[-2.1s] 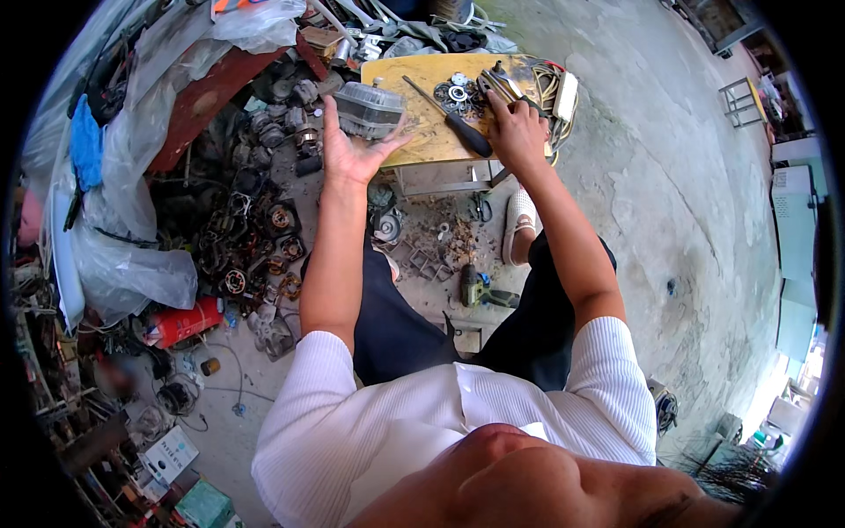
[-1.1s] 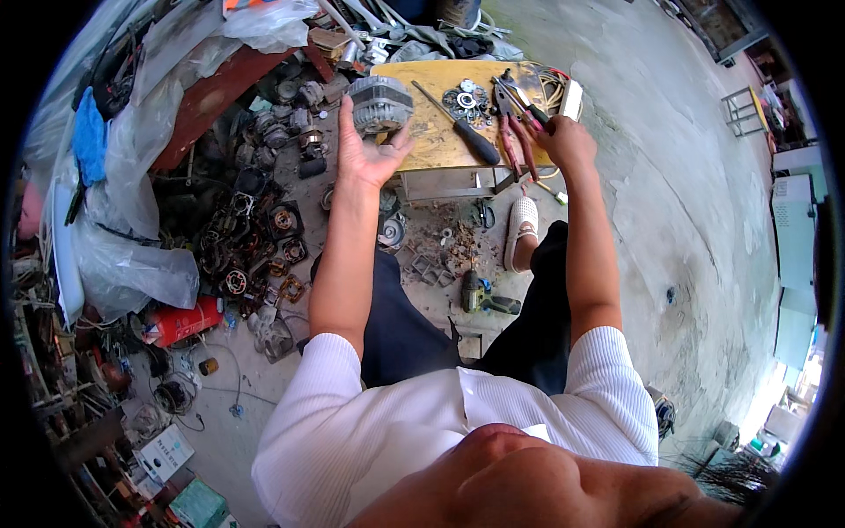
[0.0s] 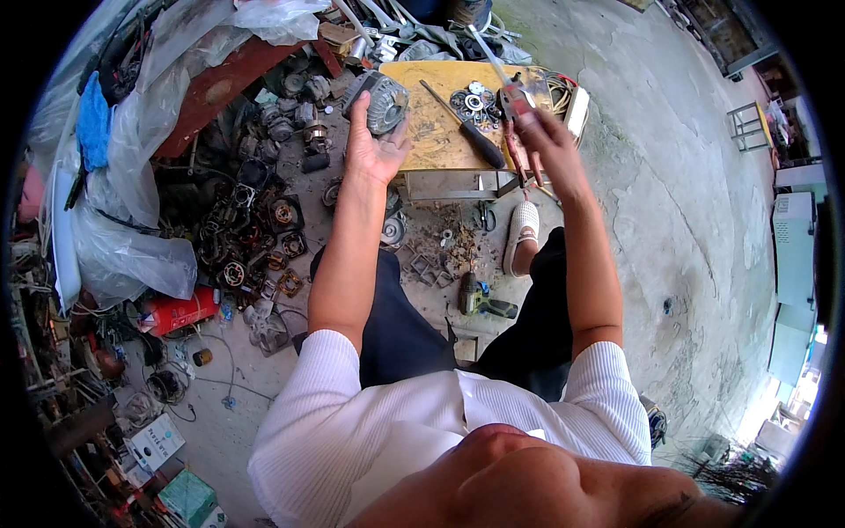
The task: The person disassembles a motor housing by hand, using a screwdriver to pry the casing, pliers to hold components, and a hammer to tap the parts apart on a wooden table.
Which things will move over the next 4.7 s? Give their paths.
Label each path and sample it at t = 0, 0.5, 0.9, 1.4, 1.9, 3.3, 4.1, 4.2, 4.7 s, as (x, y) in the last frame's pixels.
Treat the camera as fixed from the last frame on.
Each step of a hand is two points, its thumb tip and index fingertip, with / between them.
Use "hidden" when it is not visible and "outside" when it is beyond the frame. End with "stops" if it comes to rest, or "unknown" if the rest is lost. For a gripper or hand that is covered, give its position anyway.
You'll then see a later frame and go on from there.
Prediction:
gray finned metal motor housing: (378, 103) (418, 107) (431, 111) (393, 106) (395, 105) (411, 119) (402, 121) stops
red-handled socket screwdriver: (506, 82) (487, 97) (467, 117) (502, 102) (464, 120) (487, 122) (481, 121) (481, 122) (476, 106)
left hand: (362, 92)/(386, 100) (417, 103)/(416, 102) (428, 105)/(432, 107) (374, 94)/(401, 101) (380, 96)/(403, 102) (414, 108)/(423, 114) (416, 143)/(383, 98) (419, 145)/(389, 98) (416, 152)/(383, 99)
right hand: (521, 120)/(514, 116) (459, 121)/(462, 112) (464, 126)/(471, 115) (480, 123)/(485, 126) (464, 138)/(467, 126) (496, 129)/(495, 120) (493, 119)/(486, 120) (497, 114)/(486, 121) (523, 104)/(511, 110)

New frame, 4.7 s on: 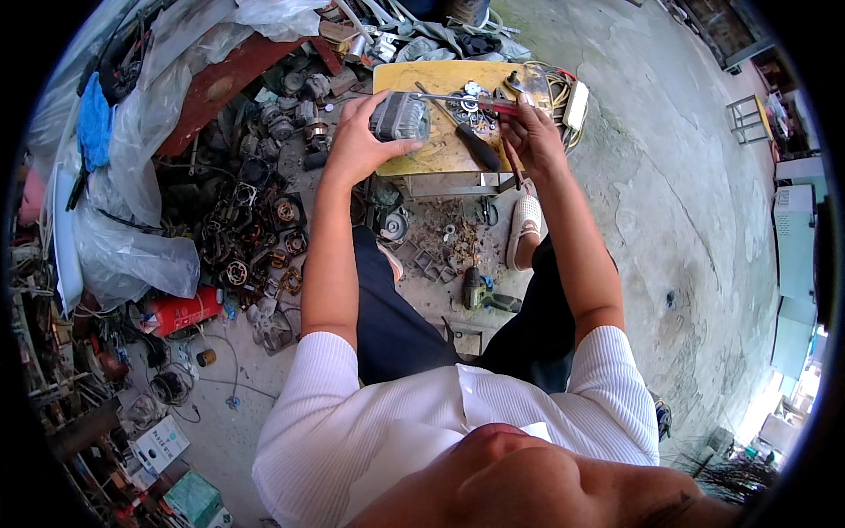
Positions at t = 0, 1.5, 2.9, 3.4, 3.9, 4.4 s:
right hand: (523, 97)/(511, 103) (532, 105)/(532, 94) stops

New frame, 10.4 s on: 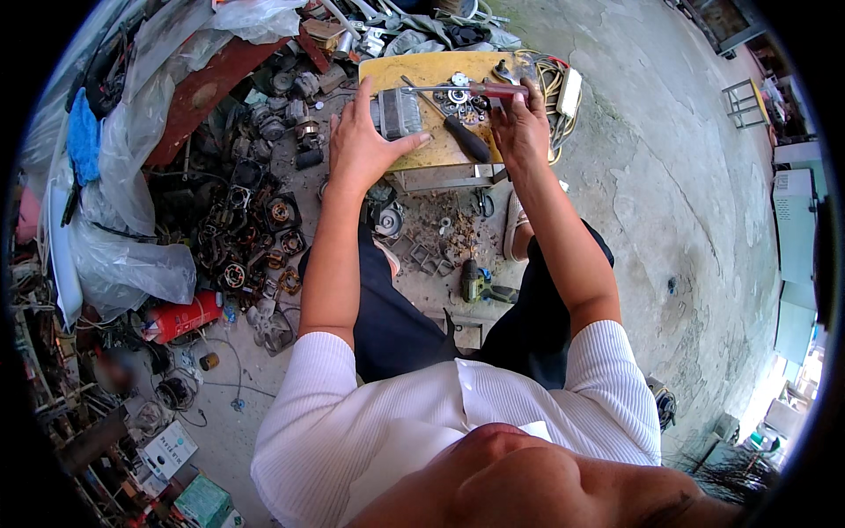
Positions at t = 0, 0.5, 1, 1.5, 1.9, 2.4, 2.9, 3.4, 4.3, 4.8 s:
right hand: (519, 88)/(520, 79) (517, 89)/(522, 78) (516, 88)/(517, 78) (515, 88)/(519, 77) (516, 88)/(517, 79) (517, 86)/(516, 76) (514, 87)/(518, 75) (516, 87)/(517, 78) (515, 85)/(520, 74) (498, 81)/(497, 80)

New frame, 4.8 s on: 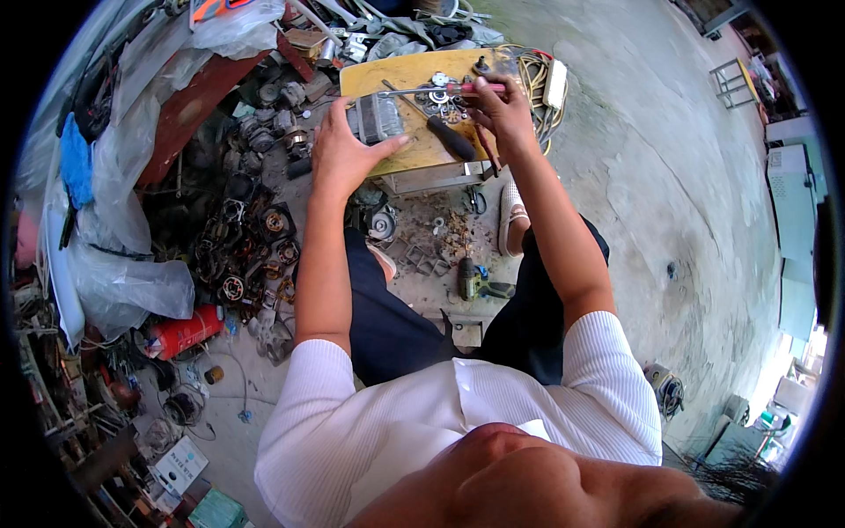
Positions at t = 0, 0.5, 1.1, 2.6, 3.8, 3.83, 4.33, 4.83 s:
gray finned metal motor housing: (374, 119) (373, 121) (382, 116) (416, 139) stops
red-handled socket screwdriver: (449, 88) (507, 79) (505, 108) stops
left hand: (403, 140)/(350, 100) (400, 141)/(348, 101) (407, 139)/(357, 96) (393, 109)/(391, 115) stops
right hand: (480, 78)/(478, 77) (518, 88)/(522, 84) (453, 136)/(460, 92) (414, 151)/(427, 108) (418, 163)/(431, 111) stops

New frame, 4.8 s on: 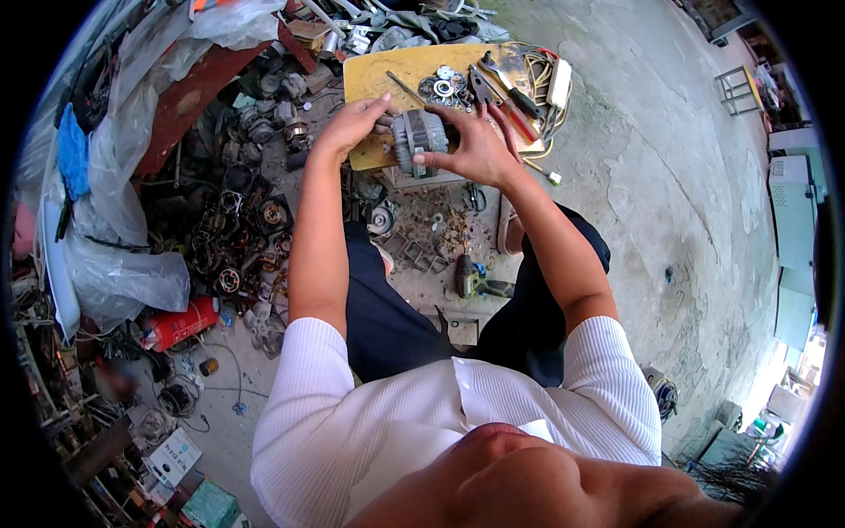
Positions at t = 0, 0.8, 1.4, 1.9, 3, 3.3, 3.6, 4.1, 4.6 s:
gray finned metal motor housing: (419, 141) (416, 142) (418, 143) (415, 145) (416, 144) (412, 147) (416, 132) (430, 87) (432, 78)
left hand: (397, 103)/(395, 115) (397, 108)/(395, 119) (395, 106)/(394, 117) (397, 109)/(392, 122) (391, 78)/(388, 82) (380, 94)/(389, 115) (357, 83)/(386, 108) (436, 103)/(421, 85) (448, 100)/(407, 60)
right hand: (419, 161)/(433, 107) (418, 161)/(432, 107) (418, 162)/(432, 108) (417, 163)/(431, 110) (414, 167)/(432, 110) (409, 170)/(429, 113) (411, 141)/(429, 114) (439, 87)/(436, 85) (485, 58)/(439, 61)

